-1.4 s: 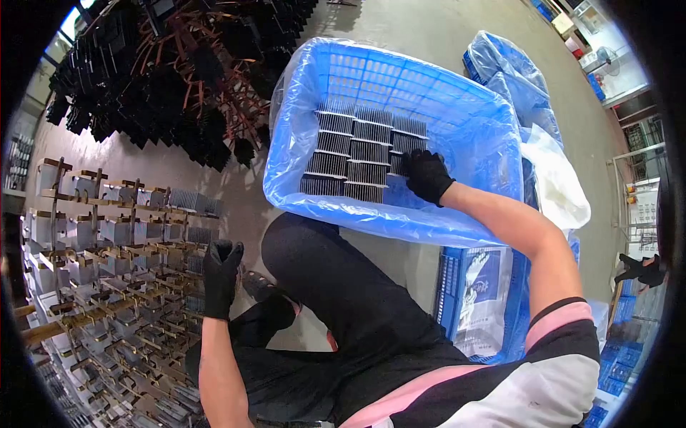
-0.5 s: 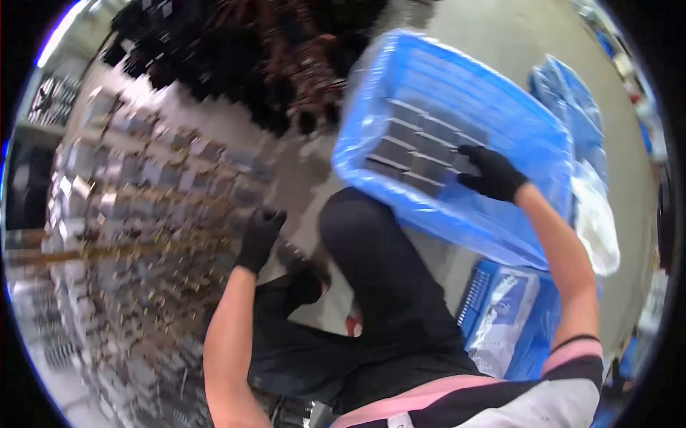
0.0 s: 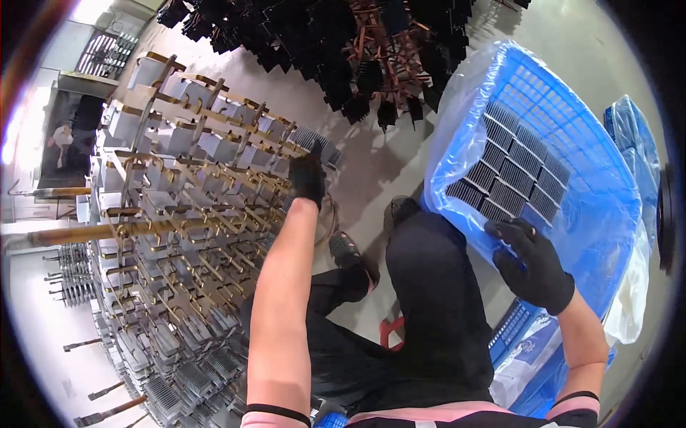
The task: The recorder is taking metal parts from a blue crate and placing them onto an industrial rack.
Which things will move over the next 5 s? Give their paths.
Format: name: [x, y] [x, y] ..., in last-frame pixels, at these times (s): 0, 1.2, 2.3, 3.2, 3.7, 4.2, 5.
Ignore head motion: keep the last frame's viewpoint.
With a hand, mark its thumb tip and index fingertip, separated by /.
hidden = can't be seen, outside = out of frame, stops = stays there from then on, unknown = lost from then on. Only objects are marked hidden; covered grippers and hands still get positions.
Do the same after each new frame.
finned aluminum heat sink: [307, 142] [417, 140] [541, 219] [536, 227] stops
finned aluminum heat sink: hidden hidden hidden hidden hidden [274, 261] [287, 249]
left hand: [319, 151]/[316, 155] [369, 176]/[370, 151] [493, 313]/[516, 293] [497, 312]/[511, 295] [360, 310]/[351, 279] [287, 279]/[293, 277] [298, 254]/[293, 256]
right hand: [498, 258]/[493, 228] [527, 277]/[537, 206] [522, 227]/[523, 201] [524, 255]/[517, 258] [530, 245]/[523, 251] [520, 213]/[512, 182] unknown

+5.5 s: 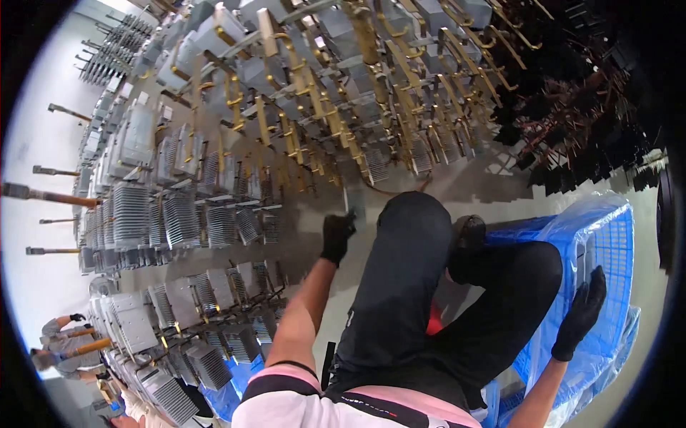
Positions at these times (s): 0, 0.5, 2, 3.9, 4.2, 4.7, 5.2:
finned aluminum heat sink: [354, 205] [481, 222] [541, 324] hidden hidden hidden hidden
finned aluminum heat sink: [375, 166] [375, 166] [375, 166] [375, 166] [375, 166] [369, 164] [389, 165]
left hand: [354, 224]/[351, 221] [465, 266]/[430, 231] [443, 210]/[450, 171] [369, 195]/[365, 199] [381, 176]/[371, 176] [386, 177]/[366, 175] [393, 176]/[380, 181]
right hand: [588, 284]/[599, 269] [512, 322]/[541, 271] [536, 341]/[544, 320] [576, 275]/[581, 256] stops

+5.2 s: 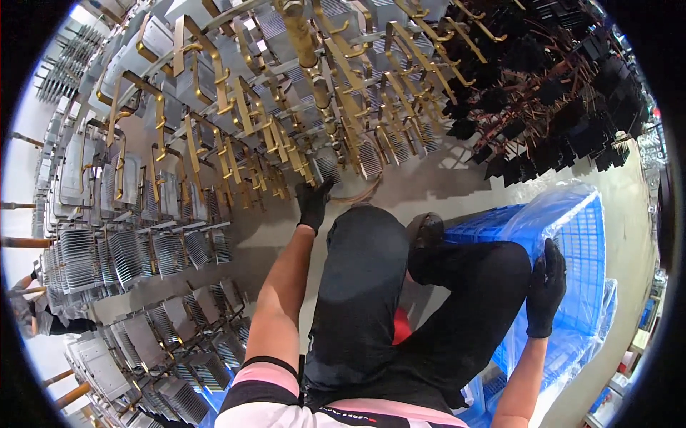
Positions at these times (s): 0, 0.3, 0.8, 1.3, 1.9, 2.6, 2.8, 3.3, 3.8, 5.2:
finned aluminum heat sink: [326, 171] [319, 211] [412, 215] [591, 280] [555, 308] [557, 299] [560, 307] stops
finned aluminum heat sink: [369, 159] [369, 159] [369, 159] [369, 159] [369, 159] [369, 159] [369, 159] [369, 159] [360, 157] [425, 174]
left hand: [331, 183]/[318, 189] [316, 224]/[305, 221] [417, 273]/[391, 243] [537, 306]/[573, 298] [468, 234]/[479, 200] [465, 238]/[467, 211] [451, 220]/[454, 193] [310, 191]/[316, 184] [362, 169]/[349, 168] [392, 193]/[388, 179]
right hand: [542, 260]/[548, 242] [541, 262]/[551, 245] [486, 359]/[536, 279] [573, 300]/[592, 267] [548, 317]/[559, 306] [550, 307]/[555, 300] [559, 308]/[563, 301] [546, 281]/[555, 261] [541, 283]/[542, 267] [542, 286]/[560, 268]

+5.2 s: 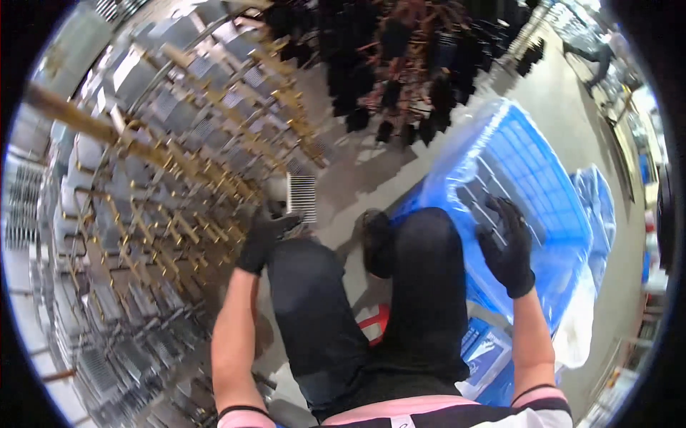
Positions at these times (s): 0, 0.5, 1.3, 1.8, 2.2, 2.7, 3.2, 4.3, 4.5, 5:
finned aluminum heat sink: [295, 198] [535, 196] [525, 234] hidden hidden hidden hidden hidden hidden hidden
left hand: [300, 219]/[294, 208] [482, 240]/[495, 193] [366, 212]/[353, 181] [301, 200]/[296, 192] [290, 220]/[288, 214] [301, 187]/[298, 177] [308, 183]/[303, 184] [302, 188]/[303, 180] [303, 181]/[303, 178] [306, 184]/[302, 184]
right hand: [484, 230]/[493, 202] [491, 231]/[517, 178] [526, 246]/[531, 229] [523, 226]/[528, 211] [472, 228]/[469, 205] [480, 230]/[474, 213] [483, 233]/[481, 216] [484, 233]/[483, 215] [482, 231]/[481, 214] [410, 244]/[405, 218]

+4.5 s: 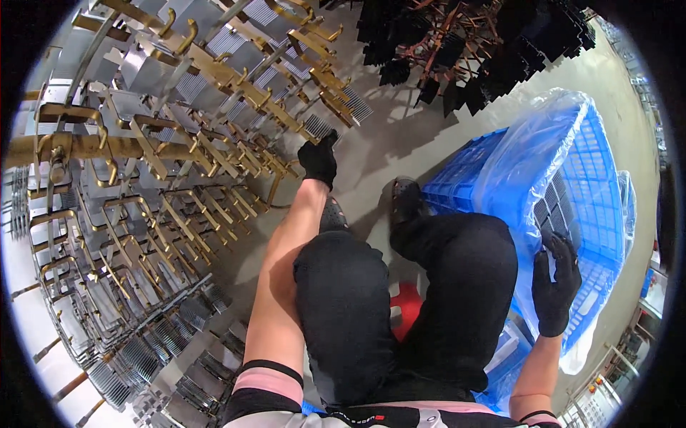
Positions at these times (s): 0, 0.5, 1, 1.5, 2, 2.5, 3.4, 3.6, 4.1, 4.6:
finned aluminum heat sink: [318, 128] [321, 129] [318, 129] [321, 128] [325, 128] [368, 143] [560, 252] [560, 260] [557, 256] [551, 249]
left hand: [331, 138]/[330, 133] [335, 142]/[329, 141] [330, 153]/[326, 151] [326, 156]/[329, 151] [327, 160]/[336, 144] [304, 212]/[313, 208] [361, 255]/[349, 234] [361, 255]/[346, 235] [351, 256]/[338, 238] [337, 263]/[327, 237]
right hand: [543, 253]/[548, 235] [476, 271]/[480, 239] [336, 157]/[331, 124] [327, 149]/[330, 118] [335, 146]/[336, 120] [366, 169]/[376, 130] [552, 258]/[560, 243] [551, 270]/[557, 253] [550, 255]/[554, 248] [548, 242]/[547, 244]

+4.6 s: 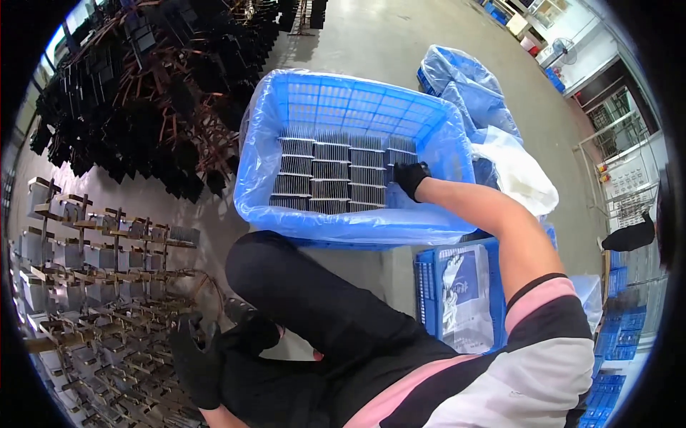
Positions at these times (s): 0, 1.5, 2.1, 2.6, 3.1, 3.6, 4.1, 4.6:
finned aluminum heat sink: [184, 235] [187, 235] [195, 233] [205, 222] [202, 231] [331, 165] [402, 192] [407, 194]
left hand: [208, 327]/[192, 317] [193, 233]/[194, 239] [199, 229]/[198, 235] [205, 223]/[197, 251] [215, 242]/[208, 238] [346, 225]/[303, 192] [220, 275]/[195, 260] [222, 282]/[200, 269]
right hand: [400, 171]/[404, 172] [336, 224]/[326, 204] [339, 227]/[333, 204] [340, 228]/[332, 202] [316, 223]/[311, 187] [334, 185]/[339, 141] [415, 198]/[404, 175] [423, 198]/[415, 184]

